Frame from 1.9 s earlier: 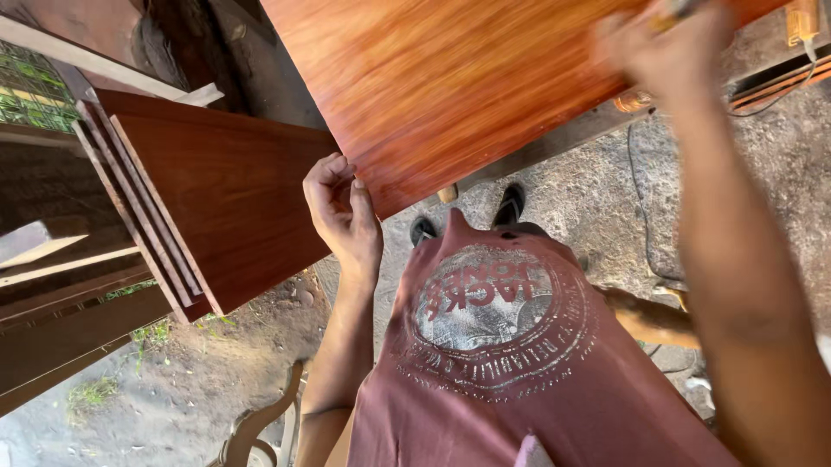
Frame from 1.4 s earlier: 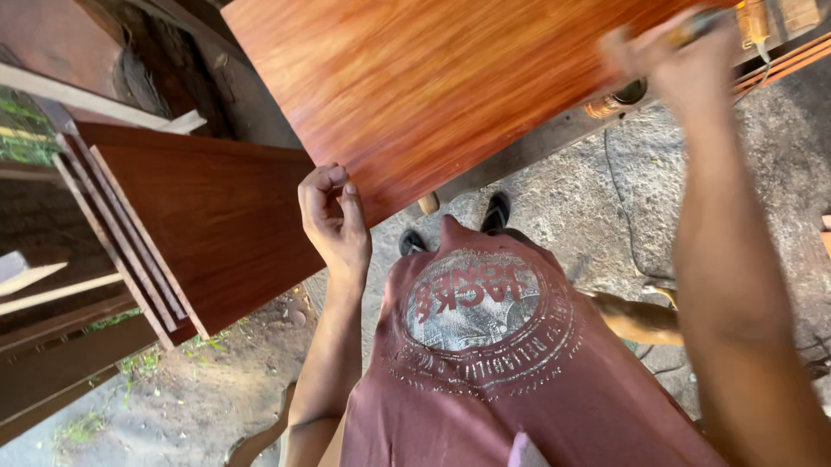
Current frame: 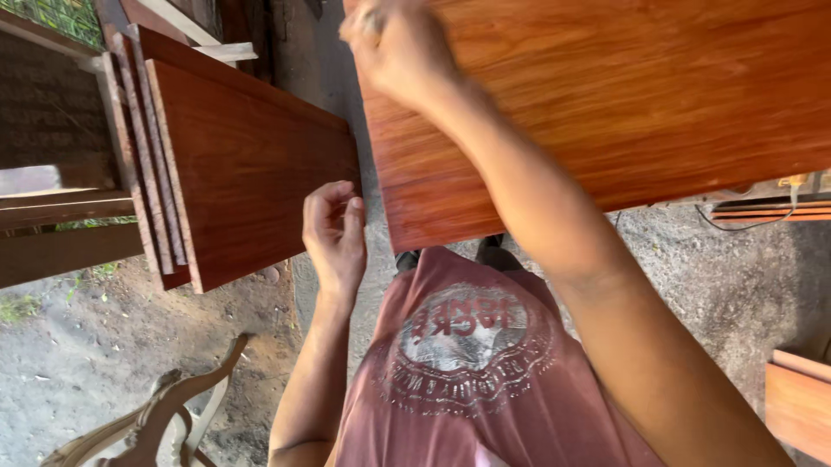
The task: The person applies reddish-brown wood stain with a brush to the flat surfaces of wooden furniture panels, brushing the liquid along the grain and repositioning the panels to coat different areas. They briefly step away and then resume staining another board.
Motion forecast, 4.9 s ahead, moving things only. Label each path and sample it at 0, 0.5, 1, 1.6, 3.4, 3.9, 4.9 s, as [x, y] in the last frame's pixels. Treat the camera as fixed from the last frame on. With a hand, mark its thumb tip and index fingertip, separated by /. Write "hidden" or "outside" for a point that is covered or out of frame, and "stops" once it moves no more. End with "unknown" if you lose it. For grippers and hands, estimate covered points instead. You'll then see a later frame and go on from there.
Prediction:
yellow-handled paintbrush: [369, 23] hidden hidden hidden hidden [558, 238] [652, 188]
left hand: [354, 202]/[349, 192] [422, 200]/[414, 192] [504, 191]/[496, 177] [544, 177]/[541, 164] [374, 284]/[374, 297] [416, 257]/[411, 271] [616, 241]/[598, 234]

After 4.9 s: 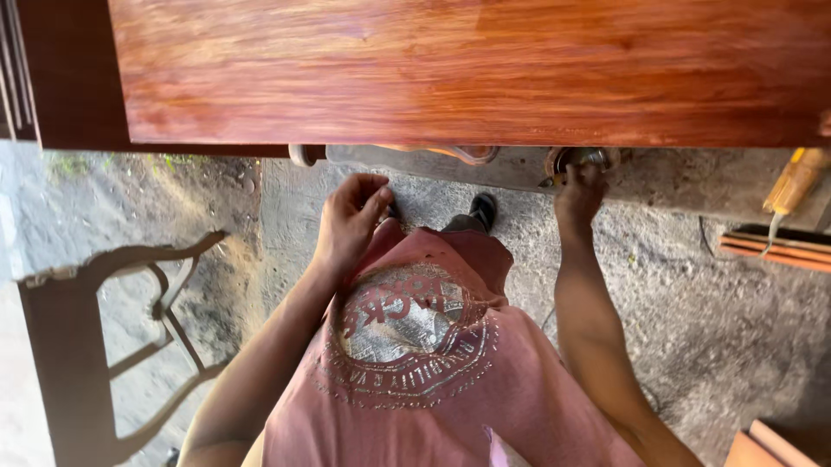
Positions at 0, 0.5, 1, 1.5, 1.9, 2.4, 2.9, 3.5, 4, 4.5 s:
glossy reddish-brown wooden panel: [474, 65] outside outside [416, 15] [398, 40] [345, 90] [183, 63] stops
yellow-handled paintbrush: [569, 169] [587, 169] stops
left hand: [387, 191]/[384, 183] [385, 121]/[404, 130] [312, 82]/[328, 87] [279, 121]/[289, 113] [278, 118]/[286, 109] [258, 141]/[258, 125] [226, 161]/[230, 154] [340, 187]/[351, 186] [494, 393]/[516, 387] [630, 193]/[639, 204]
right hand: [577, 159]/[578, 150] outside/[796, 36] [769, 69]/[741, 78] [418, 57]/[424, 65] [259, 18]/[259, 20] [169, 93]/[181, 88] [175, 153]/[184, 145] [374, 264]/[384, 251] [460, 398]/[500, 405] outside

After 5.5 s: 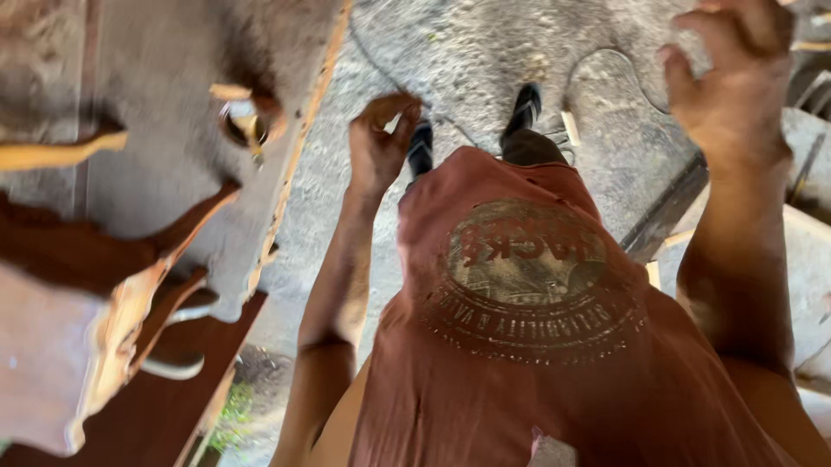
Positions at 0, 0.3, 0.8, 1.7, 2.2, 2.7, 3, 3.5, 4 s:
pale pinkish wooden panel: hidden hidden outside outside [791, 54] [587, 105] [415, 169] [55, 167] [6, 220]
left hand: [413, 108]/[404, 95] [557, 38]/outside outside [725, 103]/[713, 73] [630, 120]/[572, 106] [453, 268]/[411, 266] [349, 310]/[324, 356] unknown
right hand: [687, 65]/[689, 50] outside outside outside outside outside outside outside outside

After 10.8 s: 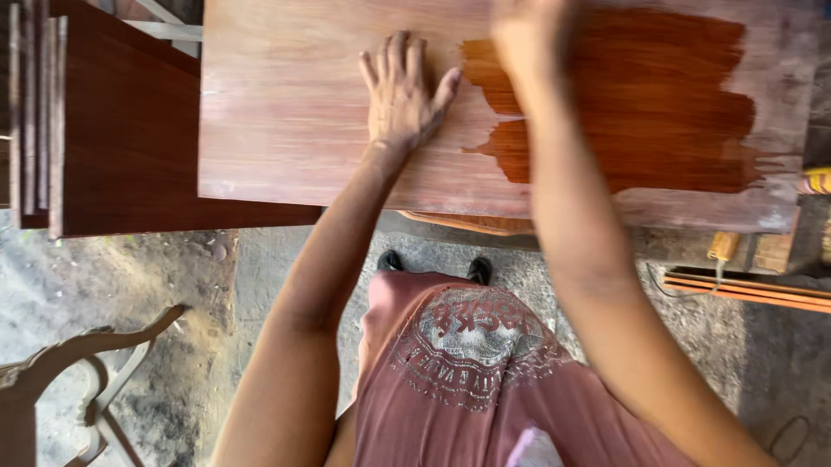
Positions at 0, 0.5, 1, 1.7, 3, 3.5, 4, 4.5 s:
yellow-handled paintbrush: hidden hidden hidden [689, 207] [672, 245] [466, 171] [495, 231] [596, 270]
pale pinkish wooden panel: [506, 110] [506, 110] [506, 110] [501, 150] [439, 191] stops
left hand: [457, 70]/[418, 39] [457, 75]/[412, 44] [471, 105]/[443, 60] [318, 170]/[322, 187] [288, 222]/[231, 223] [340, 151]/[303, 127] [356, 162]/[318, 133] [342, 159]/[316, 134]

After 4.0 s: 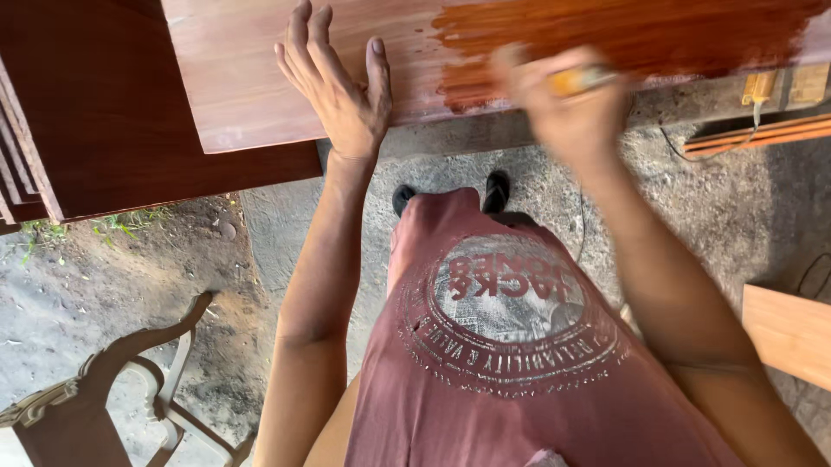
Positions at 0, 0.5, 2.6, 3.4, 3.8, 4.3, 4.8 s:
yellow-handled paintbrush: [561, 78] [692, 91] hidden outside [737, 82] outside outside
left hand: [373, 39]/[322, 6] [356, 41]/[319, 10] [437, 41]/[394, 10] [430, 38]/[391, 12] [431, 38]/[392, 10] [438, 41]/[398, 12] [439, 40]/[393, 10]
right hand: [547, 64]/[553, 69] [618, 79]/[616, 89] unknown

